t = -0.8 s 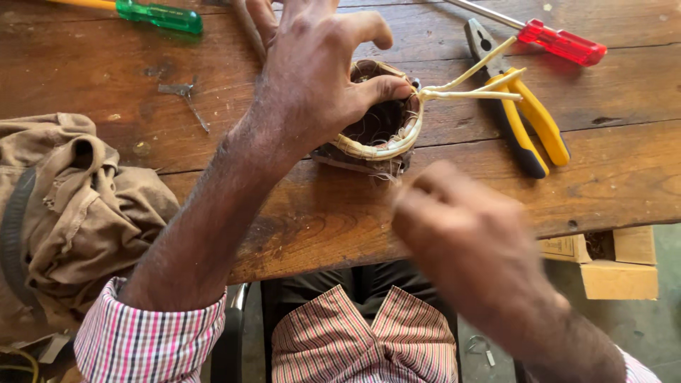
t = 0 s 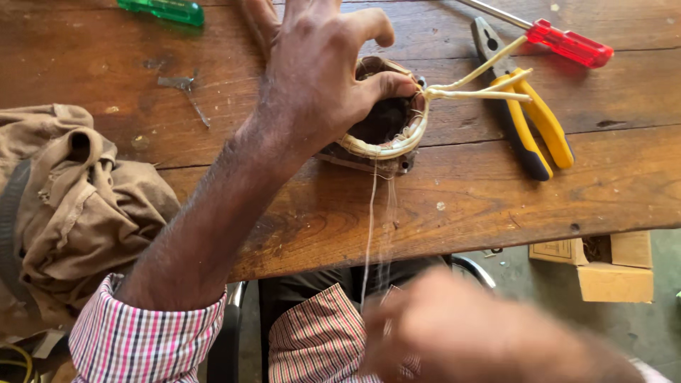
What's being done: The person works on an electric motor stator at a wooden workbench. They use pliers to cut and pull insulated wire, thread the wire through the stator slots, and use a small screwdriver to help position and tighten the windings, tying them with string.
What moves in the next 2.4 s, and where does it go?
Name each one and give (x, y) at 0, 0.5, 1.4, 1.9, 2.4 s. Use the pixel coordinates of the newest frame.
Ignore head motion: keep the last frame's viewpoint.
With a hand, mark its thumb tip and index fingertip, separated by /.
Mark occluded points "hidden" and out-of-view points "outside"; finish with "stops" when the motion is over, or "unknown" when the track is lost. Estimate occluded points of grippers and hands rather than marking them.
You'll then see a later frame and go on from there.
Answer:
long white string: (370, 229) (413, 218) stops
small yellow screwdriver: hidden hidden (462, 193) (470, 186) (449, 143)
right hand: (406, 369)/(391, 358) (471, 342)/(459, 324) (447, 182)/(456, 173) (450, 181)/(461, 169) (445, 142)/(443, 134)

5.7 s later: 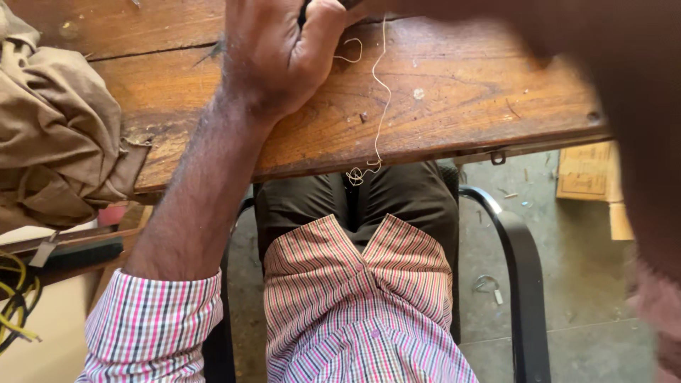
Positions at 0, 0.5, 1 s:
small yellow screwdriver: hidden (460, 34) (434, 57)
left hand: (319, 7)/(320, 15) (327, 18)/(326, 28) (325, 22)/(326, 33)
right hand: (400, 20)/outside (434, 24)/(429, 3) (423, 49)/(413, 26)

